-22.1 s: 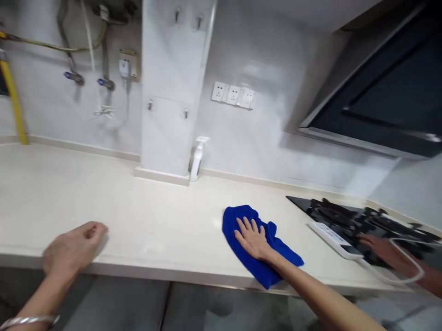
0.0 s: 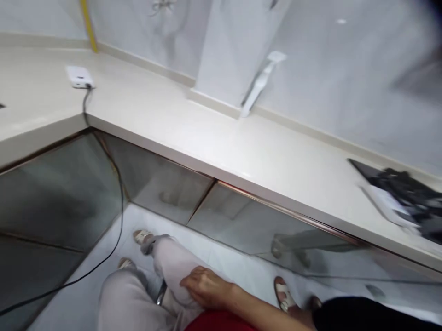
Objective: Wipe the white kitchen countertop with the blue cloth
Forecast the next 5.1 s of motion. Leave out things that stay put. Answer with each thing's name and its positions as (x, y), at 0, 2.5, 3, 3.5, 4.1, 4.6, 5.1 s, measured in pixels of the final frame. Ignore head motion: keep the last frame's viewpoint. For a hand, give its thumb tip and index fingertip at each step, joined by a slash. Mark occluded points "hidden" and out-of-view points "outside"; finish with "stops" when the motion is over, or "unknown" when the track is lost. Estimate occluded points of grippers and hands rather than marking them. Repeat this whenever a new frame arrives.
right hand: (192, 292)/(181, 290) (206, 278)/(201, 270) (207, 277)/(199, 275) (209, 275)/(202, 273) (204, 277)/(201, 273) (193, 273)/(195, 269) (179, 271)/(184, 269)

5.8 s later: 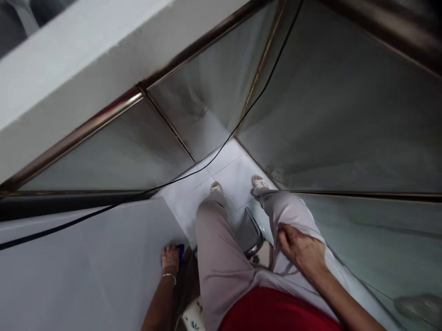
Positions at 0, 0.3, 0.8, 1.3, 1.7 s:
blue cloth: (178, 254) (175, 272) (105, 259) (53, 258) (119, 283)
left hand: (174, 253)/(179, 252) (170, 268)/(176, 265) (89, 263)/(98, 244) (36, 263)/(49, 241) (109, 282)/(119, 266)
right hand: (282, 231)/(281, 227) (288, 234)/(283, 228) (287, 236)/(278, 228) (285, 236)/(277, 228) (288, 239)/(278, 229)

